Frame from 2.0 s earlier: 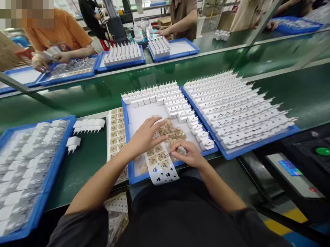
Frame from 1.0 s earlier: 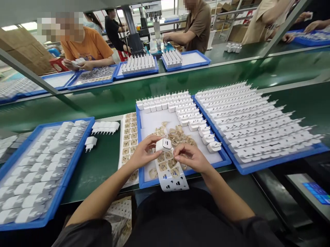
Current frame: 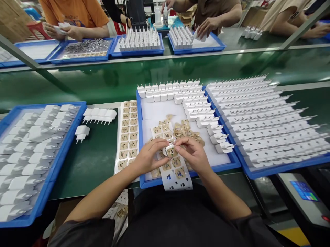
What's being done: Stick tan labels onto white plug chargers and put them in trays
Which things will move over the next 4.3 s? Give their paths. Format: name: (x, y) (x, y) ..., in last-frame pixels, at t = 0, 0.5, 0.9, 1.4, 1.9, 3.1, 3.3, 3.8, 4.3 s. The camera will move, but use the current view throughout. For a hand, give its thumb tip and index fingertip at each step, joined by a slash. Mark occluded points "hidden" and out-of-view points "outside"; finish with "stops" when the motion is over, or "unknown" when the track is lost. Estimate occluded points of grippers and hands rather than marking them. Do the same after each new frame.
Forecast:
white plug charger: (170, 150) (170, 150) (170, 150) (170, 150) (169, 151) (170, 148) (169, 150) (168, 148) (155, 143)
tan label: (171, 151) (171, 151) (172, 151) (171, 151) (170, 151) (170, 154) (170, 154) (168, 156) (192, 139)
left hand: (169, 157)/(171, 145) (169, 157)/(172, 145) (169, 157)/(172, 145) (169, 157)/(171, 145) (169, 157)/(171, 147) (168, 158)/(171, 154) (168, 159)/(169, 152) (168, 157)/(167, 146) (157, 149)/(155, 136)
right hand: (177, 147)/(177, 146) (177, 147)/(177, 147) (177, 147)/(177, 147) (176, 148)/(176, 147) (174, 148)/(176, 149) (175, 152)/(173, 150) (175, 154)/(171, 148) (173, 161)/(172, 161) (191, 139)/(190, 133)

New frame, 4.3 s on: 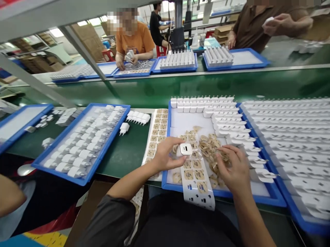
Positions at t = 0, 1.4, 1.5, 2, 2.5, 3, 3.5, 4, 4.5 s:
white plug charger: (185, 149) (130, 130) stops
white plug charger: (262, 176) (262, 176) (262, 176) (262, 176) (236, 169) (209, 162) (199, 157) stops
tan label: hidden hidden hidden (251, 203) (294, 232) (229, 178) (201, 158) stops
left hand: (185, 155)/(185, 143) (199, 200)/(206, 178) (200, 200)/(207, 179) (202, 209)/(211, 173) (275, 188)/(279, 190) (205, 167)/(209, 156) (198, 163)/(199, 153) stops
right hand: (219, 154)/(217, 149) (208, 193)/(206, 186) (208, 191)/(206, 187) (262, 201)/(261, 200) (310, 239)/(315, 241) (231, 178)/(231, 176) (208, 157)/(209, 157) (208, 157)/(209, 157) (204, 157)/(207, 156)

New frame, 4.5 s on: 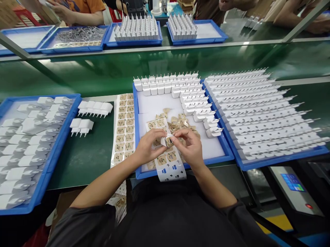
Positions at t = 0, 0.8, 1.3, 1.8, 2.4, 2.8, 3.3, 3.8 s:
white plug charger: (167, 141) (167, 141) (167, 141) (167, 142) (163, 137) (141, 124) (92, 123) (96, 126)
tan label: (169, 141) (168, 144) (169, 146) (167, 144) (185, 136) (185, 133) hidden hidden
left hand: (168, 145)/(168, 136) (166, 145)/(164, 143) (167, 147)/(166, 147) (165, 145)/(164, 141) (166, 144)/(160, 134) (144, 133)/(136, 119) (97, 124)/(88, 121) (154, 152)/(156, 141)
right hand: (172, 138)/(175, 136) (172, 142)/(172, 138) (172, 142)/(173, 141) (173, 142)/(171, 137) (189, 138)/(187, 134) (190, 136)/(188, 132) (189, 138)/(186, 137) (180, 153)/(174, 151)

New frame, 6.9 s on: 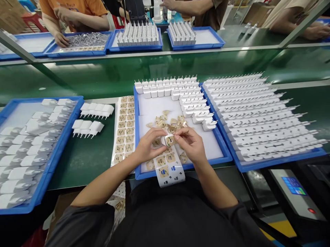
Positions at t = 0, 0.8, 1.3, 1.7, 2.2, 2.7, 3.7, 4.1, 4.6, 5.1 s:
white plug charger: (168, 140) (167, 140) (166, 138) (167, 139) (168, 140) (167, 139) (122, 118) (101, 127) (102, 130) (102, 130)
tan label: (170, 140) (169, 140) (166, 139) (168, 144) (168, 145) (168, 142) (184, 131) hidden hidden hidden
left hand: (167, 145)/(169, 135) (168, 145)/(169, 135) (166, 144)/(163, 135) (166, 146)/(166, 143) (166, 147)/(167, 144) (166, 146)/(165, 138) (127, 125)/(119, 113) (104, 128)/(97, 123) (166, 180)/(169, 155) (166, 181)/(170, 155)
right hand: (176, 136)/(176, 136) (173, 138)/(175, 137) (171, 141)/(172, 134) (171, 141)/(172, 138) (173, 141)/(172, 140) (175, 138)/(174, 137) (189, 135)/(187, 132) (187, 137)/(184, 136) (172, 165)/(168, 162) (169, 168)/(169, 169)

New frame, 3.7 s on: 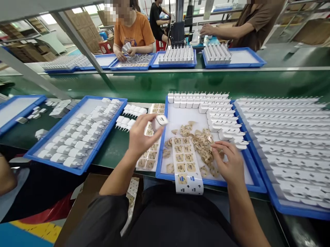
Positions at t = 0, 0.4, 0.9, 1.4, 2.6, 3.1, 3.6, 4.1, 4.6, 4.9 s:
white plug charger: (160, 121) (136, 126) stops
white plug charger: (240, 145) (240, 145) (240, 145) (240, 145) (245, 150) (192, 145) (193, 149) stops
strip of tan labels: (185, 162) (185, 162) (187, 163) (187, 162) (192, 166) stops
tan label: hidden hidden hidden hidden (217, 173) (199, 149) (195, 150) (195, 150) (193, 150) (192, 150)
left hand: (162, 127)/(158, 116) (138, 126)/(134, 121) (184, 188)/(191, 164) (184, 190)/(190, 165) (237, 149)/(244, 148) (191, 152)/(193, 141) (192, 156)/(195, 145) (192, 156)/(195, 145) (191, 155)/(195, 145) (189, 154)/(192, 145)
right hand: (215, 150)/(212, 147) (213, 152)/(208, 149) (193, 175)/(189, 170) (189, 177)/(189, 178) (219, 180)/(218, 179) (204, 148)/(204, 147) (201, 148)/(201, 147) (200, 148)/(200, 147) (197, 148)/(199, 148) (201, 146)/(203, 143)

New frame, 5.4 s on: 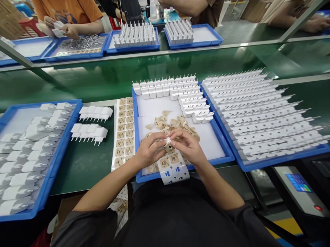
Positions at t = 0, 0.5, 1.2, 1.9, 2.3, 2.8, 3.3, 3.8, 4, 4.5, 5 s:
white plug charger: (168, 143) (168, 145) (165, 140) (110, 131) (108, 130) (109, 133) stops
strip of tan labels: (171, 161) (171, 161) (171, 161) (171, 161) (171, 161) (169, 157) (168, 157) (169, 156) (169, 157) (174, 159) (173, 168)
tan label: (169, 148) (169, 148) (169, 152) (185, 134) hidden hidden hidden hidden hidden hidden hidden
tan label: hidden hidden hidden hidden hidden hidden hidden hidden hidden (187, 164) (193, 149)
left hand: (166, 148)/(169, 143) (166, 148)/(167, 143) (166, 146)/(162, 137) (116, 130)/(109, 122) (114, 130)/(106, 121) (174, 177)/(173, 151) (174, 178)/(172, 154) (173, 175)/(171, 153) (173, 176)/(172, 154) (175, 181)/(173, 153) (153, 176)/(179, 171)
right hand: (172, 142)/(171, 141) (173, 142)/(172, 141) (174, 155)/(172, 155) (189, 136)/(187, 135) (189, 139)/(186, 137) (178, 166)/(174, 162) (173, 168)/(173, 167) (173, 172)/(170, 168) (172, 172)/(172, 170) (191, 164)/(189, 164) (197, 149)/(195, 148)

